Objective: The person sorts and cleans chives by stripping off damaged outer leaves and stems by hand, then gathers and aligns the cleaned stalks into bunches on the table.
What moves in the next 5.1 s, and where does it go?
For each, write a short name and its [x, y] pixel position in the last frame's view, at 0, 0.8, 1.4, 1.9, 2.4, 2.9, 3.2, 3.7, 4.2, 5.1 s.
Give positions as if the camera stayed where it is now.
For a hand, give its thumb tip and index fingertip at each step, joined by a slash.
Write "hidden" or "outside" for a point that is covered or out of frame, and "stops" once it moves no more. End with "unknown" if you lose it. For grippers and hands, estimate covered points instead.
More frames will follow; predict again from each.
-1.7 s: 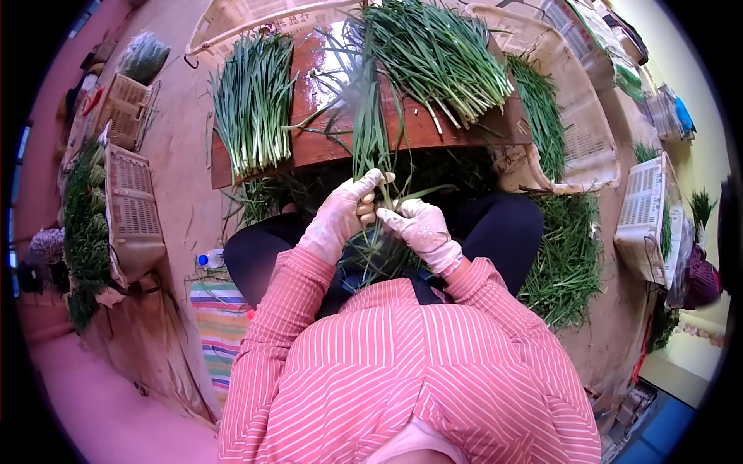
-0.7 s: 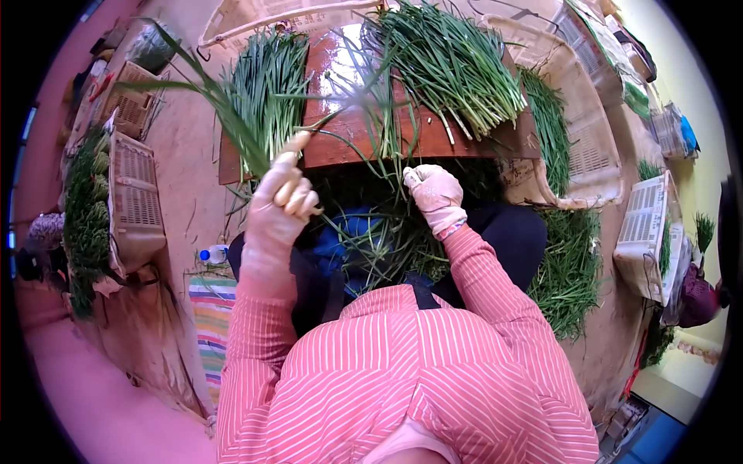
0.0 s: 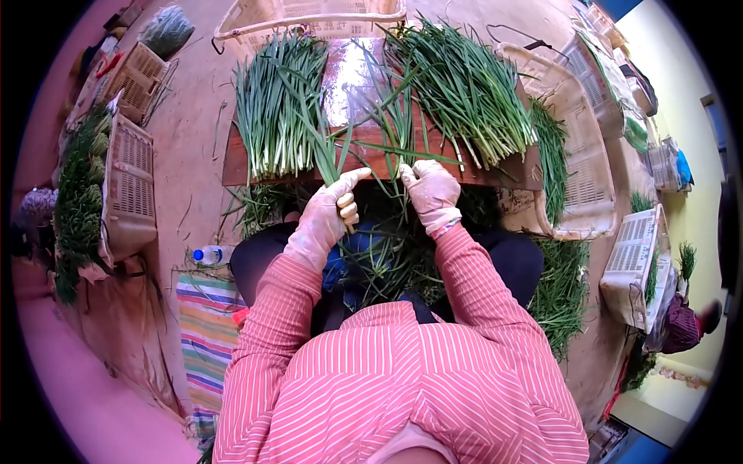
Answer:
small bunch of chives: [326, 157] [266, 148] [268, 136] [294, 135] [329, 142] [359, 160] [328, 150] [320, 161] [308, 151] [289, 132]
left hand: [350, 174]/[366, 170] [287, 183]/[316, 180] [284, 139]/[301, 131] [316, 146]/[333, 142] [348, 158]/[363, 159] [376, 186]/[382, 191] [345, 169]/[344, 164] [339, 179]/[337, 183] [323, 179]/[325, 186] [304, 149]/[324, 142]
right hand: [404, 173]/[413, 172] [519, 162]/[543, 149] [336, 163]/[336, 123] [390, 231]/[401, 236] [390, 185]/[401, 195] [391, 216]/[405, 218] [385, 212]/[377, 212] [320, 219]/[317, 227] [373, 275]/[385, 260] [332, 174]/[340, 144]

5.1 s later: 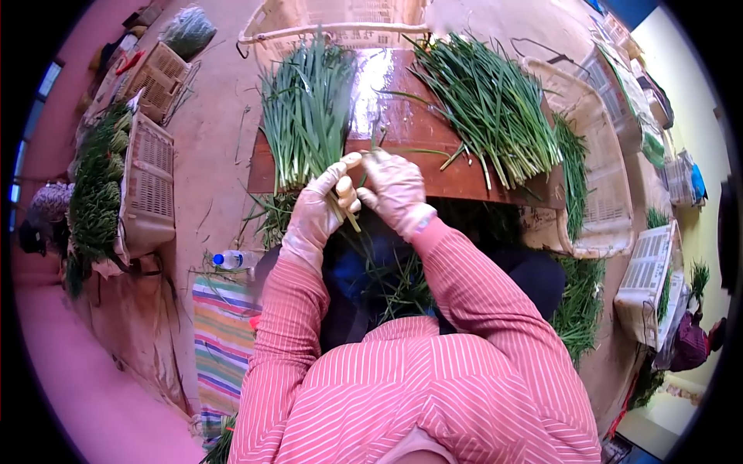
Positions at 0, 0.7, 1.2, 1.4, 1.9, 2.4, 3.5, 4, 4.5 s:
small bunch of chives: [322, 145] [385, 162] [394, 165] [388, 166] [372, 111] [303, 105] hidden hidden hidden
small bunch of chives: hidden hidden hidden hidden hidden hidden hidden [455, 166] [391, 162]
left hand: [337, 163]/[357, 156] [396, 178]/[414, 178] [408, 192]/[423, 186] [405, 198]/[415, 200] [368, 199]/[374, 207] [302, 137]/[270, 120] [313, 126]/[282, 105] [432, 177]/[437, 187] [409, 160]/[421, 160]
right hand: [362, 188]/[372, 158] [409, 228]/[401, 238] [401, 227]/[397, 247] [425, 207]/[431, 218] [354, 112]/[350, 123] [285, 103]/[287, 114] [489, 163]/[500, 170] [462, 206]/[468, 210] [470, 178]/[484, 173]

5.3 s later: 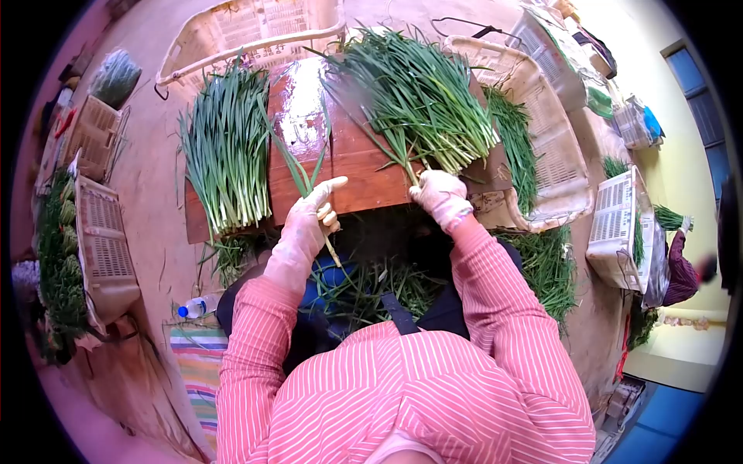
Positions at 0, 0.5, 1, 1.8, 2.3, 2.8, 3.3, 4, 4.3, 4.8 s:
small bunch of chives: [306, 186] [334, 186] [316, 180] [322, 174] [305, 173] [329, 176] [307, 171] [321, 195] [303, 187] [301, 190]
left hand: [327, 181]/[342, 179] [353, 197]/[367, 206] [335, 188]/[344, 199] [340, 190]/[343, 200] [324, 180]/[328, 191] [341, 183]/[348, 194] [331, 178]/[346, 182] [339, 209]/[350, 215] [319, 194]/[333, 199] [319, 201]/[326, 204]
right hand: [410, 192]/[423, 190] [366, 256]/[377, 254] [394, 226]/[399, 209] [347, 235]/[349, 237] [382, 270]/[386, 277] [347, 235]/[346, 253] [425, 184]/[434, 186] [355, 268]/[355, 263] [372, 243]/[369, 232] [361, 268]/[369, 272]

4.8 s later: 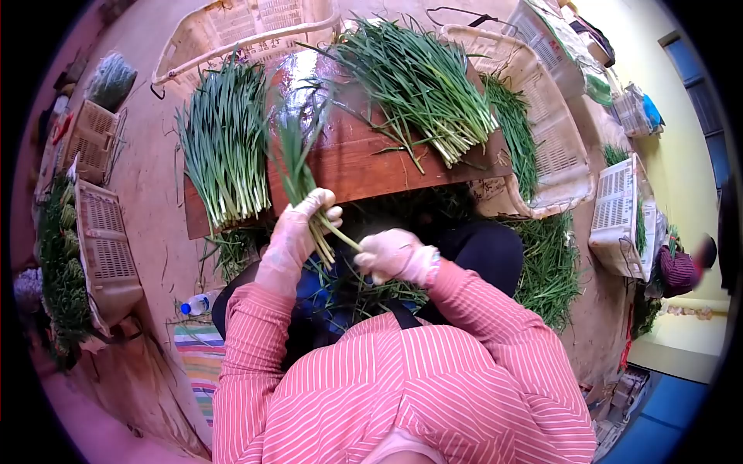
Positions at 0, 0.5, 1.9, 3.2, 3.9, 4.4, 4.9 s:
small bunch of chives: [300, 180] [306, 169] [278, 134] [323, 174] [291, 112] [226, 129] hidden
left hand: [318, 190]/[326, 193] [329, 179]/[339, 179] [346, 161]/[346, 153] [347, 203]/[357, 216] [226, 164]/[185, 154] [210, 177]/[195, 158] [237, 162]/[194, 154]
right hand: [363, 256]/[371, 260] [377, 187]/[387, 192] [336, 209]/[341, 191] [382, 234]/[378, 242] [270, 99]/[270, 110] [209, 137]/[216, 143] [228, 119]/[240, 98]

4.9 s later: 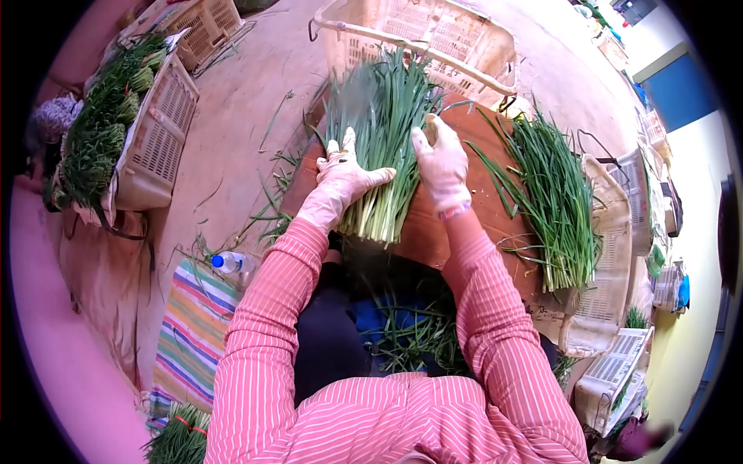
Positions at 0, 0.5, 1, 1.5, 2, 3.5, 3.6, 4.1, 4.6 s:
thick bunch of chives: hidden hidden hidden [548, 219] [535, 228] [584, 242] [605, 218] [557, 238] [583, 258]
loose pile of unsorted chives: [555, 200] [555, 200] [555, 200] [564, 212] [569, 213] [554, 204] stops
left hand: [393, 178]/[343, 130] [386, 167]/[341, 123] [502, 254]/[495, 231] [547, 246]/[540, 257] [525, 259]/[521, 262] [504, 339]/[503, 314] [531, 318]/[527, 288] [499, 242]/[497, 220] [504, 263]/[502, 239]
right hand: [414, 132]/[433, 119] [426, 346]/[421, 320] [536, 279]/[580, 259] [526, 267]/[550, 255] [541, 262]/[577, 234] [580, 263]/[575, 237] [587, 256]/[599, 216] [558, 309]/[624, 232] [609, 306]/[666, 266]

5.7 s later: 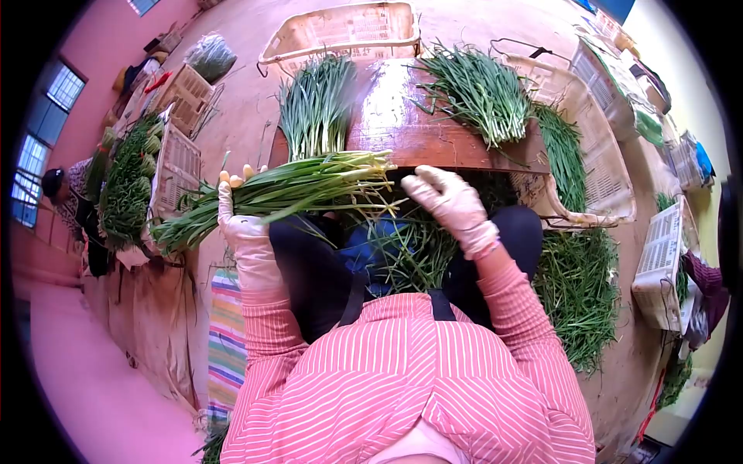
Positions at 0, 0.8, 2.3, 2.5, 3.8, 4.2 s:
thick bunch of chives: [279, 191] [297, 189] [394, 156] [392, 157] [372, 161] [373, 160]
metal cleaver: hidden hidden [511, 292] [497, 303] [473, 139] [460, 134]
left hand: [222, 187]/[224, 174] [214, 179]/[224, 185] [424, 144]/[417, 116] [421, 144]/[416, 115] [437, 149]/[422, 120] [439, 146]/[421, 120]
right hand: [411, 185]/[424, 172] [416, 187]/[439, 119] [519, 295]/[517, 302] [494, 321]/[495, 326] [487, 161]/[497, 173] [476, 146]/[477, 162]

